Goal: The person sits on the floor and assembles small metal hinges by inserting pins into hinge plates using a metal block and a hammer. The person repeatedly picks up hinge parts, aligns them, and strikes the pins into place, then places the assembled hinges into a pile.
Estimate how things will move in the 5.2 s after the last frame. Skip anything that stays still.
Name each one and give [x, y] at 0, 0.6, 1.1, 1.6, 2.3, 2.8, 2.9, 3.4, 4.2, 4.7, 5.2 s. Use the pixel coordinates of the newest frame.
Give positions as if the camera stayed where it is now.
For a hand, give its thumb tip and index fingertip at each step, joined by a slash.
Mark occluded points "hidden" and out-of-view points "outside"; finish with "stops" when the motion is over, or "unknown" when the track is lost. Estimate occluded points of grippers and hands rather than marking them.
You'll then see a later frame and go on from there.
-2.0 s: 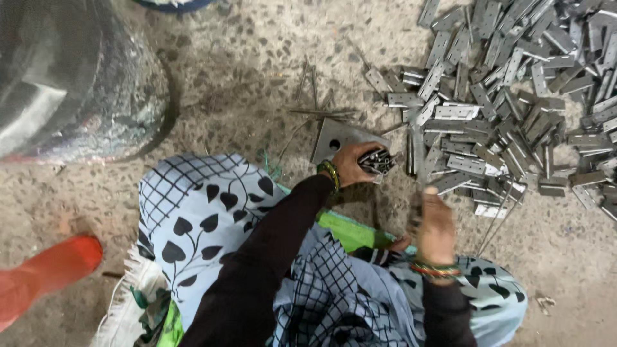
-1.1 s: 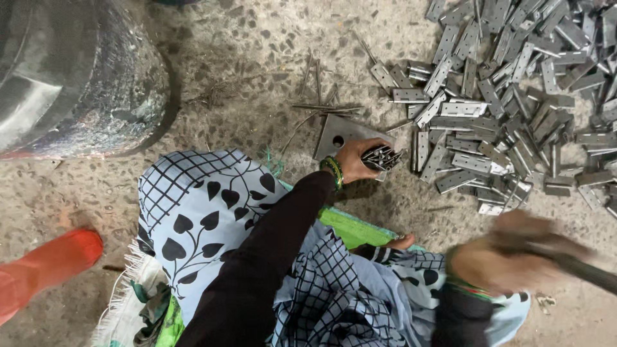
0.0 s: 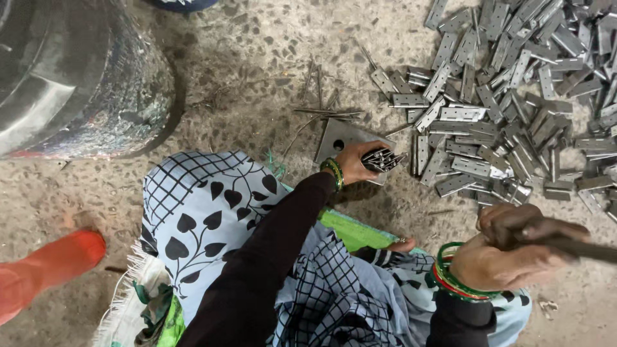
metal hammer: [574, 246] [546, 199] [451, 164] [419, 142] [454, 185] stops
stack of steel hinges: [381, 160] [377, 159] [376, 160] [373, 154] [205, 75] hidden hidden hidden hidden hidden hidden
stack of steel hinges: hidden hidden hidden hidden hidden hidden hidden hidden hidden [363, 163] [347, 168]
steel hinge: hidden hidden hidden hidden hidden hidden [454, 178] [388, 149] [362, 156] hidden hidden
steel hinge: hidden hidden hidden hidden hidden hidden hidden [433, 156] [433, 156] [433, 156] [420, 151]
left hand: [378, 174]/[387, 151] [375, 173]/[384, 150] [376, 173]/[383, 149] [371, 171]/[377, 149] [196, 111]/[186, 72] unknown
right hand: [514, 239]/[507, 221] [481, 223]/[457, 213] [443, 206]/[425, 214] [412, 197]/[402, 200] [428, 178]/[453, 174] [439, 168]/[439, 174] [452, 175]/[449, 169] [383, 172]/[384, 168] [380, 176]/[370, 168] [386, 167]/[374, 167] [401, 156]/[425, 151]

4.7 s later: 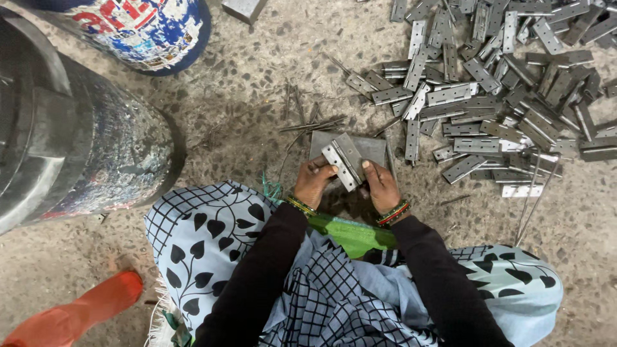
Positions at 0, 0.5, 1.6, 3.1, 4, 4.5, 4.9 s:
stack of steel hinges: [344, 162] [323, 169] [316, 162] [317, 171] stops
steel hinge: [413, 141] [410, 140] [331, 153] hidden hidden hidden hidden
steel hinge: hidden hidden [398, 146] [355, 156] [345, 170] stops
left hand: [334, 170]/[339, 162] [327, 158]/[333, 152] [338, 165]/[334, 163] [330, 159]/[330, 164] [334, 166]/[328, 170] [340, 167]/[324, 172] [343, 170]/[333, 170]
right hand: [366, 162]/[358, 165] [397, 150]/[423, 140] [348, 171]/[349, 169] [371, 153]/[370, 140] [358, 170]/[356, 169] [343, 180]/[354, 160] [356, 182]/[358, 170]

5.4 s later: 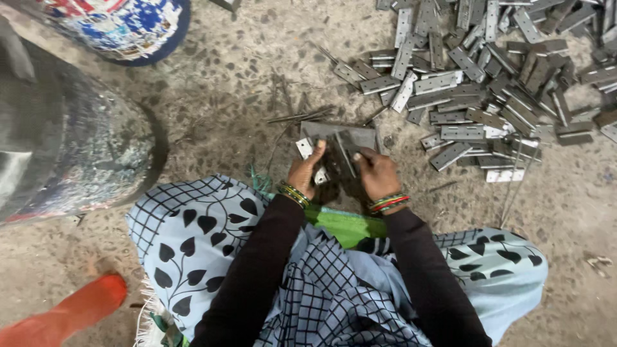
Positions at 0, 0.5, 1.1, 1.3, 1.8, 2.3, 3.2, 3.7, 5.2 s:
steel hinge: [449, 155] [446, 149] [408, 124] [364, 156] [341, 158] hidden hidden hidden hidden
steel hinge: hidden hidden hidden [433, 135] [433, 135] [433, 135] [389, 120] [360, 150] hidden
steel hinge: hidden hidden [452, 133] [452, 133] [452, 133] [452, 133] [452, 133] [452, 133] [423, 145]
left hand: [325, 149]/[313, 158] [322, 159]/[316, 160] [327, 158]/[328, 160] [328, 159]/[329, 161] [333, 159]/[328, 160] [318, 154]/[317, 152] [326, 156]/[323, 154] [326, 156]/[325, 152] [318, 151]/[315, 143]
right hand: [358, 155]/[357, 148] [432, 147]/[451, 138] [407, 145]/[418, 126] [371, 154]/[375, 153] [356, 159]/[356, 156] [332, 181]/[326, 163] [393, 135]/[395, 125] [364, 151]/[369, 150] [419, 154]/[435, 154]

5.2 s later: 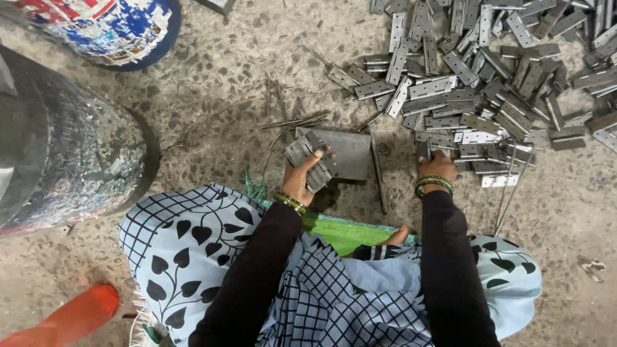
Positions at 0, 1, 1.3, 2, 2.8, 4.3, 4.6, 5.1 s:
stack of steel hinges: [311, 161] [315, 162] [315, 153] [320, 162] [319, 159] [323, 163] [327, 158] [332, 146]
steel hinge: [424, 151] [358, 155] hidden hidden hidden hidden hidden hidden
steel hinge: hidden [440, 140] [440, 140] [436, 144] [355, 157] hidden hidden hidden
steel hinge: hidden hidden hidden hidden hidden [353, 160] [360, 138] hidden
left hand: [320, 155]/[317, 147] [327, 157]/[324, 157] [325, 152]/[325, 148] [332, 155]/[331, 151] [329, 152]/[328, 151] [336, 159]/[330, 148] [332, 152]/[329, 143] [345, 154]/[337, 140]
right hand: [419, 159]/[434, 160] [366, 149]/[370, 156] [321, 190]/[328, 159] [435, 148]/[446, 139] [363, 153]/[370, 137] [363, 161]/[361, 159] [366, 150]/[368, 137] [378, 164]/[387, 160]

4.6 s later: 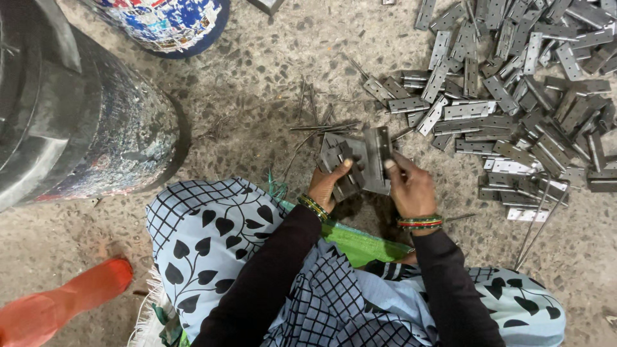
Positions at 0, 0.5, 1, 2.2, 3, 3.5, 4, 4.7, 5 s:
metal hammer: [408, 187] [395, 189] [408, 154] [426, 217] [361, 167] [378, 175] [397, 173] [390, 146] [535, 245]
stack of steel hinges: [342, 171] [349, 159] [361, 163] [369, 165] [379, 163] [373, 170] [381, 170] [378, 165] [379, 170]
left hand: [349, 165]/[345, 155] [361, 168]/[354, 154] [370, 181]/[369, 151] [375, 183]/[379, 154] [379, 181]/[382, 152] [379, 182]/[381, 153] [383, 187]/[389, 158] stops
right hand: [383, 167]/[386, 154] [391, 181]/[400, 178] [408, 182]/[405, 186] [420, 208]/[412, 199] [392, 199]/[391, 219] [397, 203]/[397, 214] [417, 205]/[415, 209] [401, 199]/[397, 202] [445, 217]/[437, 207]

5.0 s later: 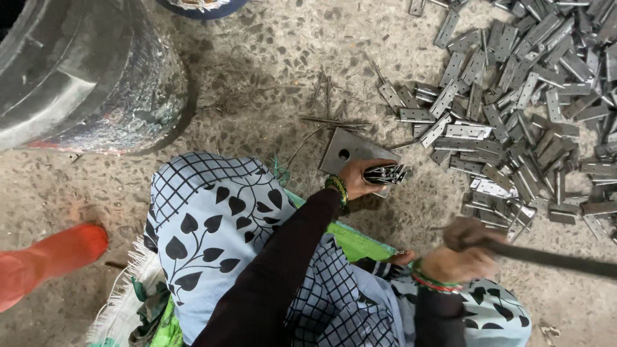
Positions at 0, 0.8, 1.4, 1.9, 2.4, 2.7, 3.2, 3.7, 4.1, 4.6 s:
metal hammer: [540, 255] [397, 171] [423, 169] [408, 175] [408, 175] [408, 175] [408, 175] [408, 175] [413, 179] [402, 175]
stack of steel hinges: [385, 174] [383, 175] [383, 177] [382, 177] [376, 169] [347, 143] hidden hidden hidden hidden
steel hinge: hidden hidden hidden hidden [449, 192] [458, 210] [467, 221] [454, 201] [369, 155] [370, 148]
left hand: [383, 190]/[393, 164] [384, 186]/[392, 162] [384, 189]/[393, 164] [384, 194]/[393, 164] [381, 186]/[381, 162] [344, 151]/[338, 128] [116, 106]/[67, 79] [410, 216]/[407, 212] [361, 153]/[354, 143] [365, 154]/[365, 146]
right hand: [453, 224]/[445, 214] [399, 212]/[397, 208] [431, 193]/[433, 200] [398, 175]/[403, 167] [483, 186]/[479, 173] [496, 205]/[493, 183] [509, 208]/[503, 189] [493, 207]/[490, 199] [403, 193]/[418, 178] [391, 189]/[397, 193]

